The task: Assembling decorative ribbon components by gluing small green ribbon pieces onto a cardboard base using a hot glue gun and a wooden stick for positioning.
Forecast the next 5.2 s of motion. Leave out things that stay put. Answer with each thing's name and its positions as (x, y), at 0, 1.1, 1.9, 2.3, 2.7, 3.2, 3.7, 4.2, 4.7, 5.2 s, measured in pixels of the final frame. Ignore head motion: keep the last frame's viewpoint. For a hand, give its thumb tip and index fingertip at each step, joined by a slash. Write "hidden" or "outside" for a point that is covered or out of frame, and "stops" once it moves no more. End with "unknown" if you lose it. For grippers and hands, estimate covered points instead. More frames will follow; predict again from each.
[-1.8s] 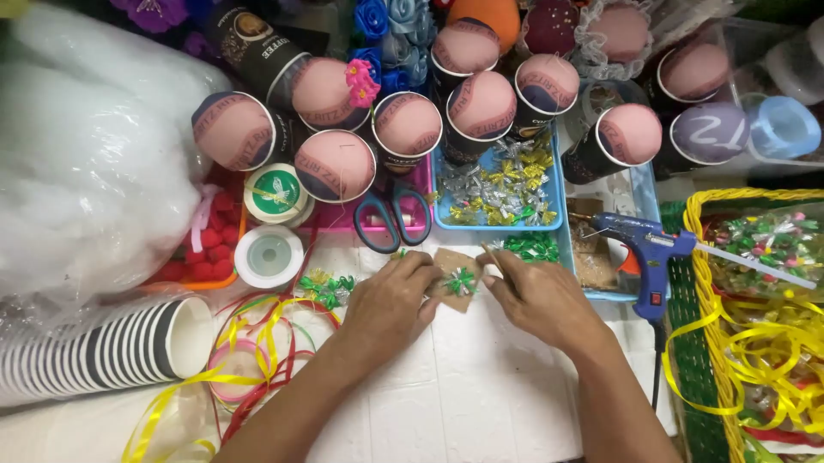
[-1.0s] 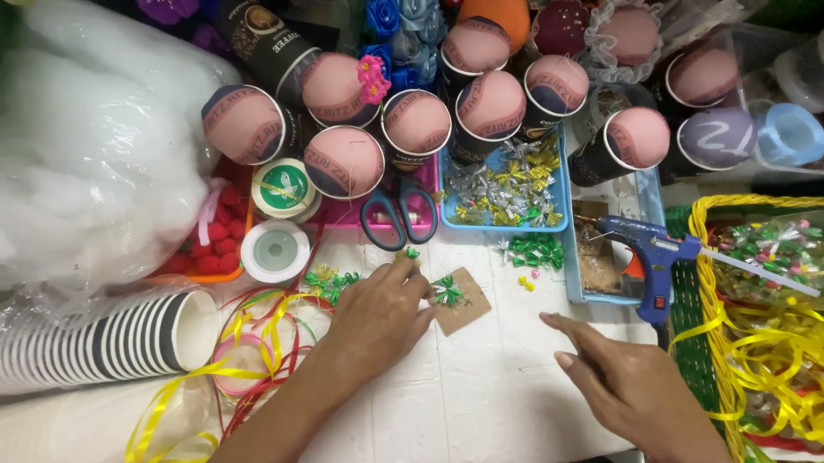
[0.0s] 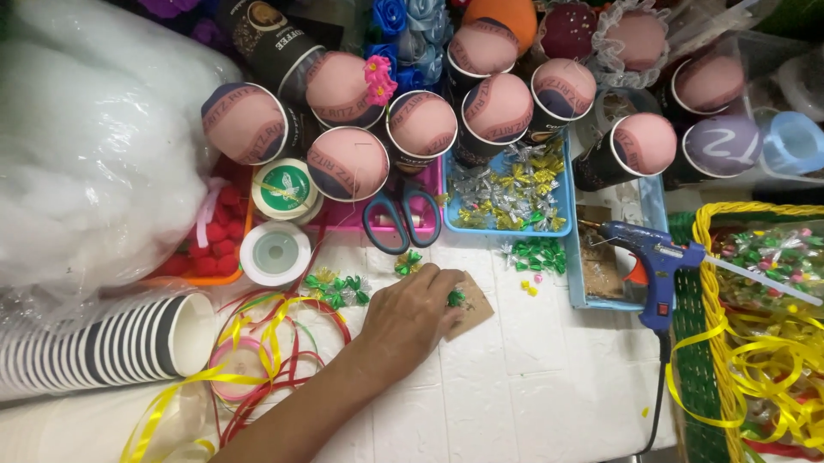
left hand: (456, 310)/(460, 280) (444, 305)/(439, 296) (445, 306)/(438, 297) (444, 306)/(439, 296) (446, 310)/(438, 296) (449, 306)/(449, 290) (448, 305)/(448, 290) (448, 306)/(448, 290) (448, 306)/(448, 291) (442, 300)/(449, 287)
right hand: (786, 370)/(747, 361) (531, 270)/(513, 286) (519, 266)/(500, 282) (517, 266)/(498, 282) (514, 268)/(498, 285) (512, 267)/(497, 287) (524, 269)/(509, 285) (512, 268)/(496, 284) (517, 266)/(499, 282) (515, 261)/(501, 278)

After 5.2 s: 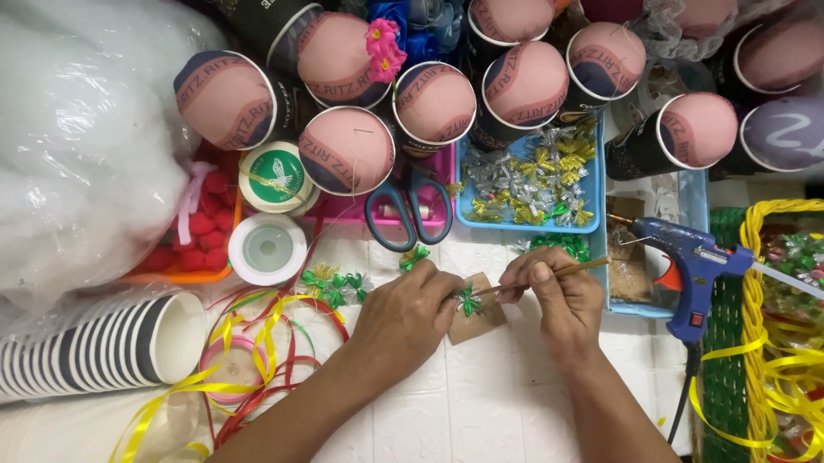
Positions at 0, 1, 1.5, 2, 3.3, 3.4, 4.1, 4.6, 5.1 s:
right hand: (537, 267)/(519, 284) (547, 263)/(526, 279) (539, 260)/(518, 279) (541, 258)/(517, 275) (538, 253)/(517, 274) (538, 252)/(518, 272) (542, 255)/(519, 273) (552, 253)/(533, 274) (541, 253)/(520, 274)

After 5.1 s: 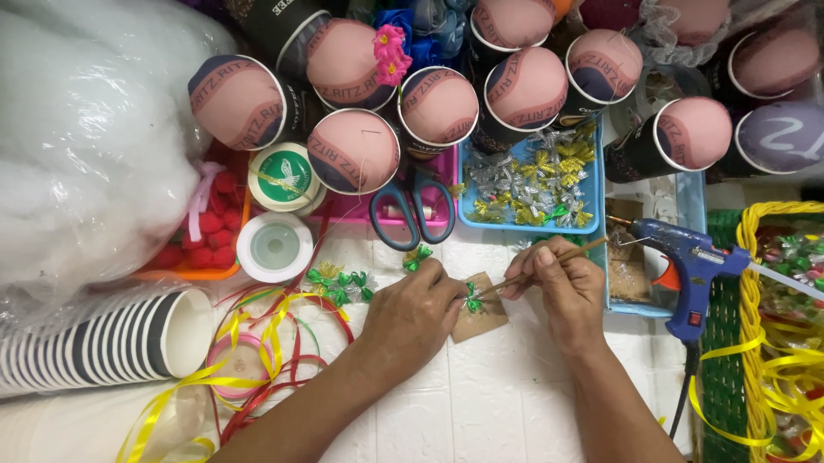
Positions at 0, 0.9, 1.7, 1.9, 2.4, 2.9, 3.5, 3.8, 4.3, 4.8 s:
thin wooden stick: (542, 268) (541, 266) (541, 268) (550, 265) (551, 268) (543, 266) (559, 261) (582, 259) (582, 258) (560, 265)
right hand: (542, 252)/(521, 273) (549, 247)/(531, 269) (546, 249)/(529, 273) (560, 244)/(541, 266) (560, 251)/(538, 271) (549, 248)/(530, 271) (578, 239)/(556, 259) (601, 238)/(577, 255) (599, 238)/(575, 254) (567, 248)/(545, 264)

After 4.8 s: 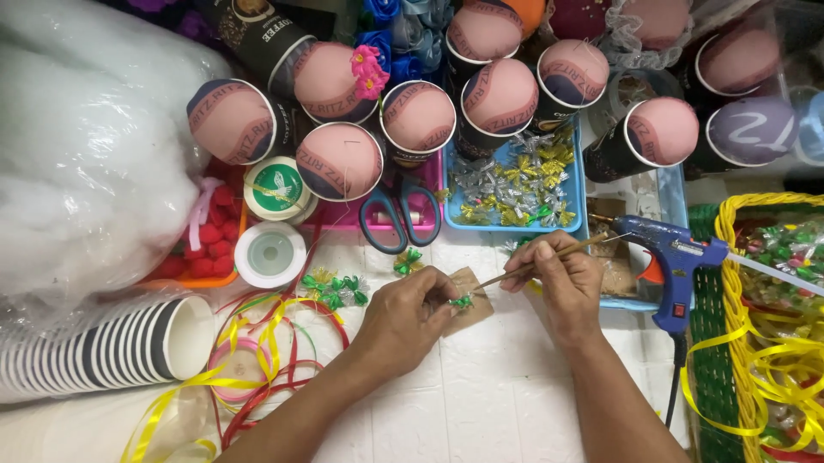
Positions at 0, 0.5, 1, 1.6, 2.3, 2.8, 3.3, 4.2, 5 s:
thin wooden stick: (542, 261) (534, 262) (629, 256) (688, 271) (672, 265) (667, 261) (663, 261) (530, 296) (530, 298)
green and silver ribbon flower: (461, 301) (324, 264) (367, 269) stops
silver ribbon bow: hidden hidden hidden hidden hidden hidden (510, 193) (488, 295) (491, 307)
left hand: (444, 309)/(450, 298) (333, 289)/(310, 261) (358, 282)/(351, 263) (474, 302)/(492, 259) (488, 206)/(502, 197) (495, 207)/(495, 204) (516, 205)/(518, 190) (475, 282)/(476, 286) (430, 412)/(436, 379)
right hand: (547, 244)/(529, 261) (531, 248)/(511, 265) (633, 240)/(607, 254) (708, 257)/(669, 258) (686, 251)/(653, 253) (681, 249)/(648, 251) (682, 248)/(649, 249) (507, 293)/(503, 306) (504, 300)/(501, 310)

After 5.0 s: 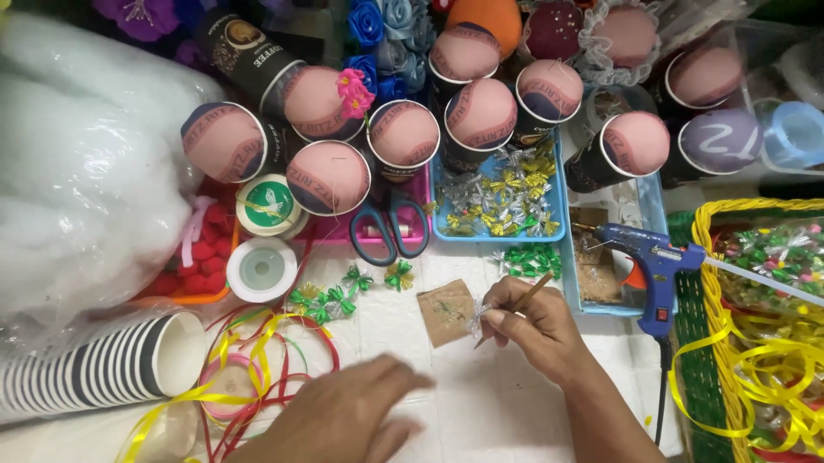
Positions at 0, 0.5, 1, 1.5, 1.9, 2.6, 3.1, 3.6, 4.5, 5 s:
thin wooden stick: (515, 307) (506, 317) (493, 313) (493, 320) (493, 321) (496, 328) (505, 327) (508, 322) (496, 328) (501, 315)
silver ribbon bow: (478, 318) (467, 327) (456, 304) (456, 304) (457, 304) (457, 316) (463, 330) (466, 336) (469, 334) (459, 326)
left hand: (419, 424)/(426, 391) (462, 320)/(456, 333) (457, 308)/(451, 319) (454, 304)/(436, 327) (458, 309)/(443, 331) (455, 320)/(444, 340) (460, 338)/(442, 353) (460, 337)/(453, 355) (446, 331)/(444, 348) (445, 332)/(450, 341)
right hand: (490, 311)/(487, 320) (478, 321)/(479, 338) (462, 322)/(470, 335) (469, 322)/(468, 330) (465, 330)/(473, 339) (467, 343)/(475, 349) (472, 341)/(489, 359) (475, 330)/(479, 351) (467, 343)/(483, 356) (472, 320)/(471, 329)

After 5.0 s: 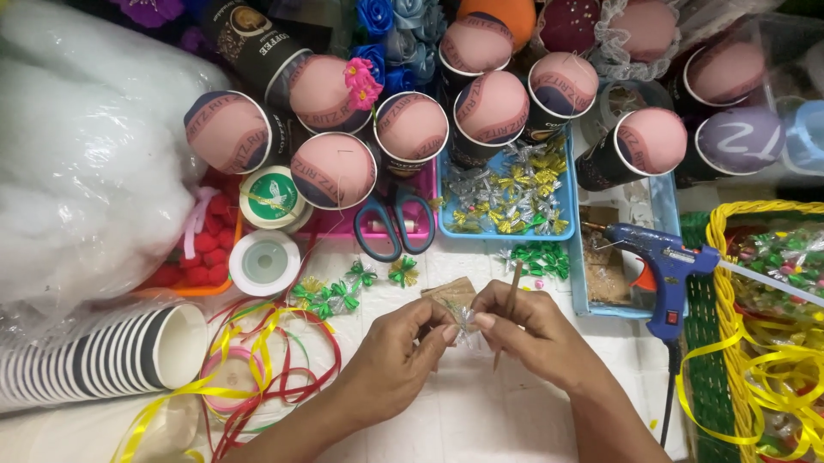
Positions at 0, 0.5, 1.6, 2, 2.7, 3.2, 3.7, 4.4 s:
thin wooden stick: (507, 314) (501, 319) (628, 276) (643, 274) (593, 277) (517, 305) (492, 299) (492, 298)
silver ribbon bow: (465, 324) (460, 321) (462, 296) hidden hidden hidden (449, 320) (449, 320)
green ribbon bow: hidden hidden hidden hidden (527, 273) (471, 311) (446, 301) (452, 286)
left hand: (450, 330)/(455, 339) (456, 313)/(453, 327) (465, 301)/(465, 284) (501, 260)/(510, 266) (515, 285)/(512, 279) (457, 312)/(462, 323) (439, 300)/(437, 311) (450, 293)/(447, 291)
right hand: (478, 317)/(476, 327) (470, 325)/(477, 337) (599, 260)/(585, 262) (614, 256)/(600, 260) (565, 269)/(549, 262) (483, 309)/(489, 319) (454, 305)/(461, 316) (461, 301)/(460, 309)

